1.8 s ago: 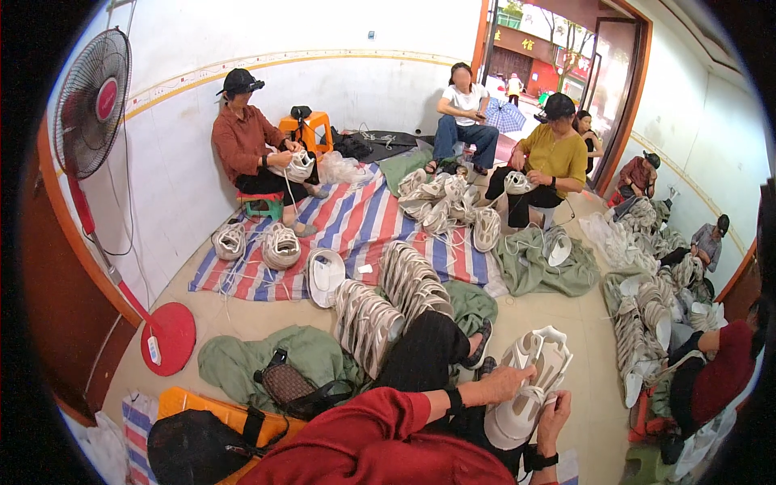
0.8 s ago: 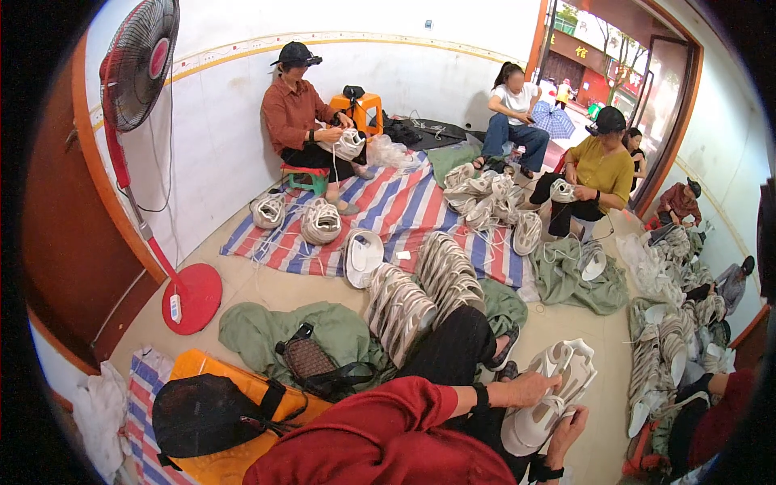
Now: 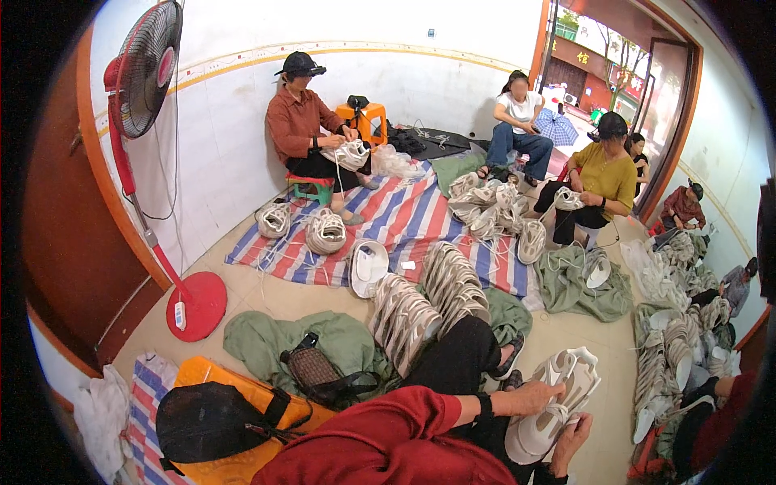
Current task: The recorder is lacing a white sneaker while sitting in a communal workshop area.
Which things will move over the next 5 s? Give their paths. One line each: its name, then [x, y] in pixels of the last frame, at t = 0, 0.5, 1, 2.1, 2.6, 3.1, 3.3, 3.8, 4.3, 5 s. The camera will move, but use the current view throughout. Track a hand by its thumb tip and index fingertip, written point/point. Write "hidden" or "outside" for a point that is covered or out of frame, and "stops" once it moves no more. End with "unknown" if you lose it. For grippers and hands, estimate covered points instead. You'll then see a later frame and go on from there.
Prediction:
left hand: [549, 400]/[558, 395] [545, 403]/[556, 397] [539, 409]/[552, 401] [543, 416]/[551, 409] [537, 416]/[548, 407] [543, 413]/[547, 408] [536, 410]/[548, 405] [521, 410]/[541, 400] [535, 406]/[544, 399] [537, 411]/[538, 407]
right hand: [577, 417]/[576, 419] [575, 419]/[574, 421] [573, 423]/[571, 420] [570, 425]/[571, 427] [570, 423]/[570, 427] [598, 408]/[598, 406] [580, 384]/[586, 375] [559, 385]/[566, 375] [561, 385]/[567, 374] [576, 377]/[579, 366]

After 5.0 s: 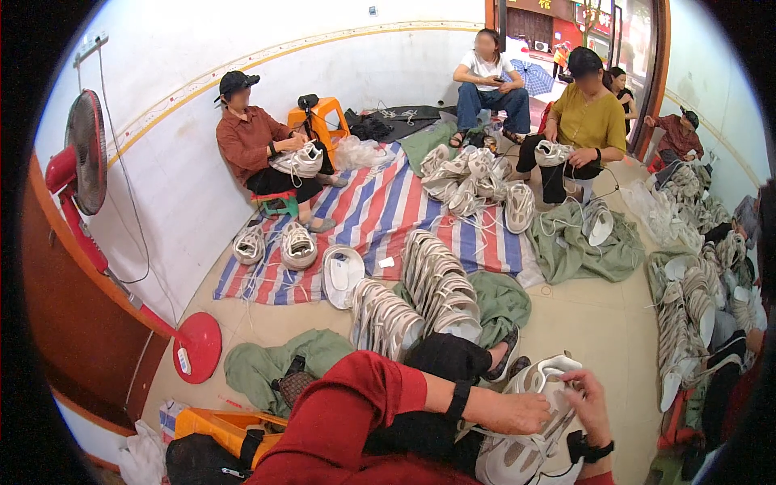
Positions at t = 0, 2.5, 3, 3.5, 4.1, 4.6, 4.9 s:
white sneaker with laces: [529, 422] [546, 404] [551, 403] [558, 407] [547, 408] [542, 423] [539, 415]
left hand: [525, 430]/[527, 425] [547, 424]/[547, 418] [561, 431]/[555, 427] [557, 430]/[558, 423] [551, 432]/[553, 425] [517, 427]/[546, 417] [448, 388]/[467, 371]
right hand: [570, 391]/[573, 377] [686, 333]/[691, 320] unknown

